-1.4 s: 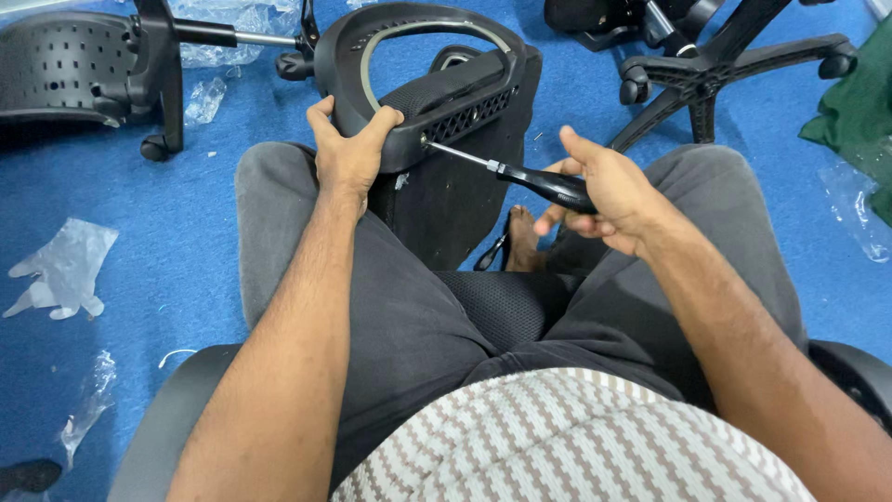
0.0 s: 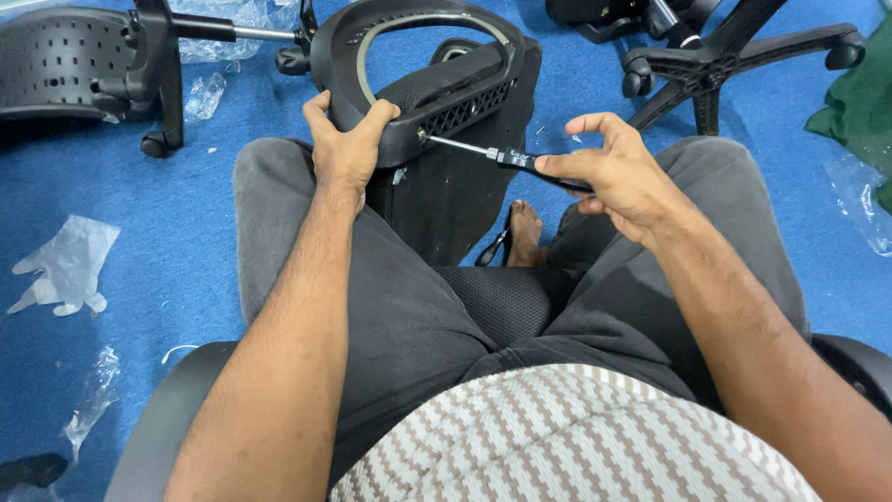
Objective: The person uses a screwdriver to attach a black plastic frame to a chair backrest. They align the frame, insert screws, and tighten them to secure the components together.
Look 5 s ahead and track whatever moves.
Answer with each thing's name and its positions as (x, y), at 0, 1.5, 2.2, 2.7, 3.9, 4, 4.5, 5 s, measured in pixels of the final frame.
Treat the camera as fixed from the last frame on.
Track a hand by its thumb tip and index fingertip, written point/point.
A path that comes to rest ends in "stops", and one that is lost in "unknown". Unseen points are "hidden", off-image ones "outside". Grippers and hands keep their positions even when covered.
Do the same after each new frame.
black-handled screwdriver: (514, 159) (514, 158) (508, 163) (499, 130) (488, 111) (482, 110) (489, 106) (493, 108)
small metal screw: (424, 135) (421, 136) (420, 133) (421, 136) (443, 143) (443, 146) (439, 145) (433, 144)
left hand: (394, 112)/(326, 93) (392, 114)/(325, 96) (391, 111)/(327, 93) (389, 107)/(323, 97) (409, 114)/(334, 102) stops
right hand: (556, 159)/(570, 136) (556, 135)/(558, 137) (535, 167)/(546, 145) (458, 160)/(466, 175) (444, 137)/(450, 153) (442, 138)/(446, 152) (438, 140)/(444, 145) (436, 147)/(450, 143)

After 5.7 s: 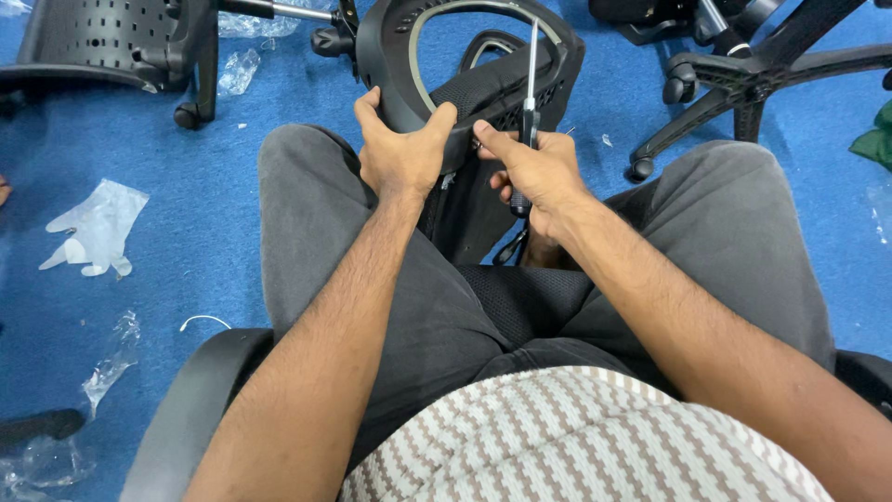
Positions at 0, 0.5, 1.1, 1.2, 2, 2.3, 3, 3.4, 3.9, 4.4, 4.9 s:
black-handled screwdriver: (528, 120) (529, 115) (536, 114) (530, 121) (619, 124) (651, 126) (638, 111) (550, 167) (539, 172) (543, 178) (588, 175)
black chair seat with loop armrest frames: (489, 120) (490, 120) (489, 118) (488, 118) (483, 126) (478, 123) (470, 131) (479, 157) (475, 160) (477, 148) (491, 146)
small metal screw: (477, 144) (475, 145) (475, 140) (477, 143) (580, 168) (605, 141) hidden hidden hidden hidden hidden
left hand: (449, 111)/(376, 91) (449, 111)/(374, 91) (449, 108)/(373, 89) (449, 109)/(373, 90) (436, 102)/(363, 88) (431, 94)/(355, 82) (410, 119)/(351, 93) (412, 157)/(357, 110) (409, 162)/(359, 140) (502, 185)/(445, 125) (506, 171)/(477, 135)
right hand: (484, 134)/(489, 153) (477, 149)/(484, 144) (482, 139)/(492, 136) (482, 136)/(490, 147) (584, 161)/(597, 165) (614, 150)/(634, 165) (594, 118)/(609, 138) (539, 92)/(523, 133) (513, 121)/(520, 140) (512, 130)/(518, 153) (571, 144)/(575, 155)

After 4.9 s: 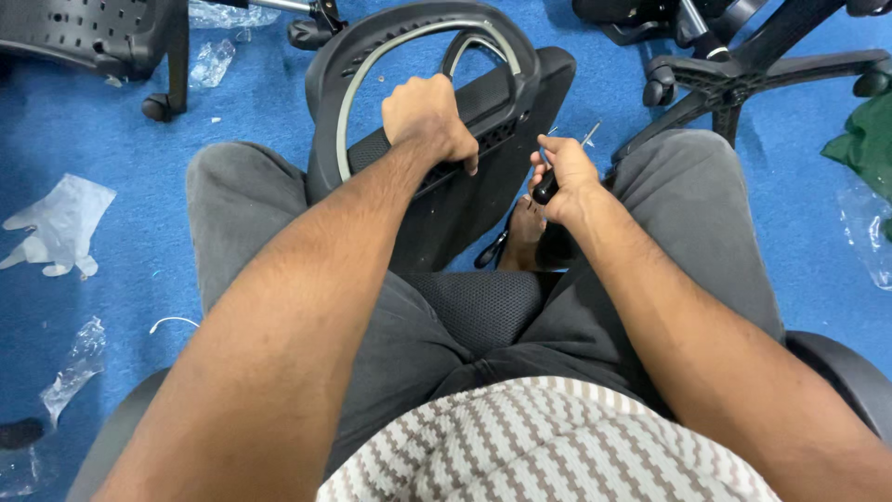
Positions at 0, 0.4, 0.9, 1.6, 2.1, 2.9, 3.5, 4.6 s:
black-handled screwdriver: (559, 170) (608, 128) (563, 164) (525, 156) (542, 167) (545, 176) stops
black chair seat with loop armrest frames: (454, 142) (500, 132) (489, 154) (456, 159) (468, 164) stops
small metal screw: (505, 76) (505, 76) (505, 76) (505, 76) (505, 76) (496, 156) stops
left hand: (471, 168)/(440, 130) (515, 169)/(468, 130) (486, 202)/(453, 152) (491, 201)/(430, 137) (472, 199)/(423, 142) (472, 197)/(418, 142) stops
right hand: (542, 138)/(545, 150) (594, 102)/(585, 125) (566, 91)/(553, 125) (486, 126)/(495, 157) (523, 180)/(526, 193) (552, 169)/(551, 186) (553, 166)/(552, 185) (553, 169)/(564, 181)

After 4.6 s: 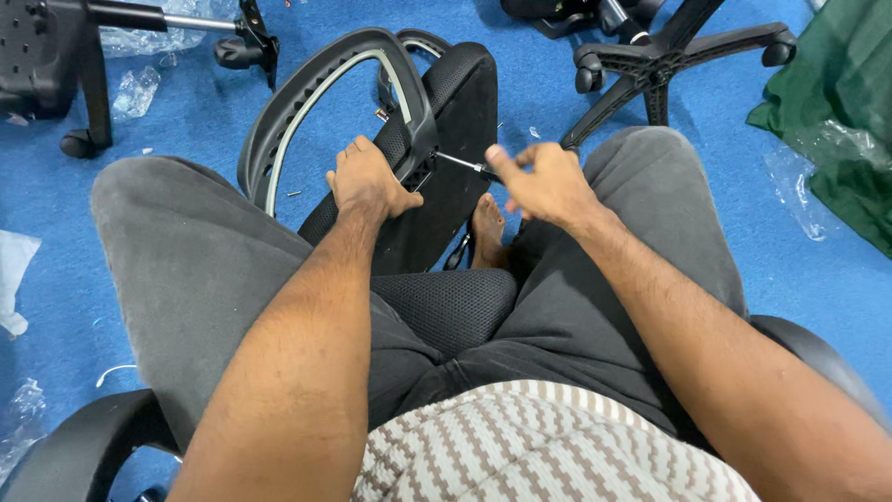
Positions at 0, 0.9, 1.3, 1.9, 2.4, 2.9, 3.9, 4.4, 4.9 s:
black-handled screwdriver: (491, 172) (501, 165) (500, 174) (500, 177) (500, 173) (500, 171) (502, 168) (501, 161) (504, 149)
right hand: (497, 164)/(511, 176) (506, 171)/(513, 164) (516, 164)/(516, 198) (508, 167)/(513, 203) (516, 157)/(510, 195) (518, 152)/(523, 195) (522, 150)/(524, 187) (520, 147)/(527, 157) (518, 142)/(526, 157)

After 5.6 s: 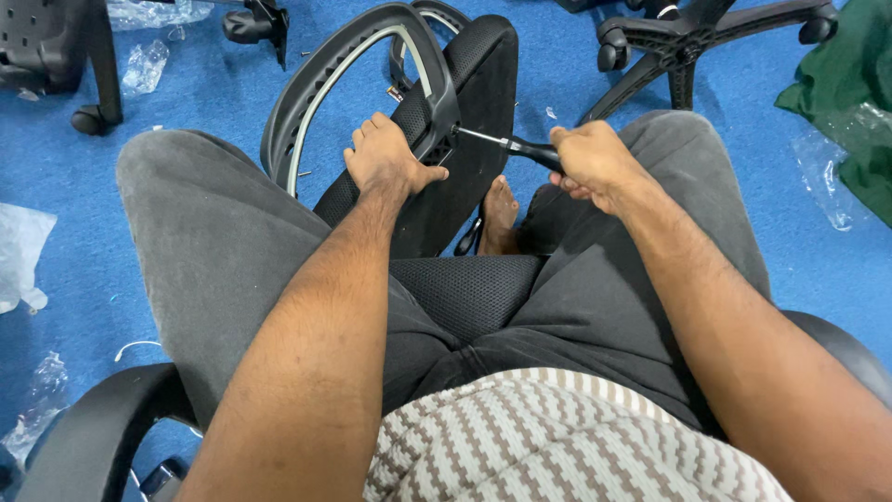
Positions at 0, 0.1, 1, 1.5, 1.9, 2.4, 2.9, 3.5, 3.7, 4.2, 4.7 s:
black-handled screwdriver: (521, 148) (522, 135) (524, 139) (526, 145) (524, 145) (526, 146) (528, 139) (531, 130) (530, 130) (527, 138) (522, 97)
right hand: (539, 135)/(545, 148) (545, 130)/(559, 130) (547, 128)/(562, 126) (552, 121)/(553, 152) (545, 124)/(537, 153) (545, 130)/(546, 133) (554, 129)/(556, 130) (559, 112)/(567, 129) (551, 120)/(563, 134) (553, 107)/(556, 146) (519, 118)/(515, 123)

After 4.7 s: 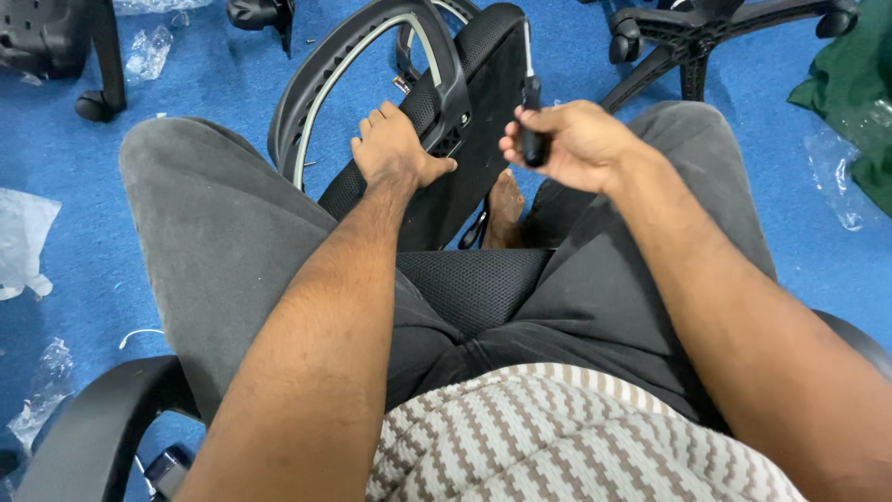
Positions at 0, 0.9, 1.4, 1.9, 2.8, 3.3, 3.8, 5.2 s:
black-handled screwdriver: (531, 92) (510, 99) (511, 104) (513, 96) (511, 114) (509, 114) (515, 112) (503, 134)
right hand: (528, 114)/(523, 119) (468, 115)/(471, 126) (472, 122)/(477, 131) (472, 126)/(476, 126) (477, 119)/(477, 134) (477, 120)/(475, 135) (478, 119)/(476, 130) (481, 116)/(491, 134)

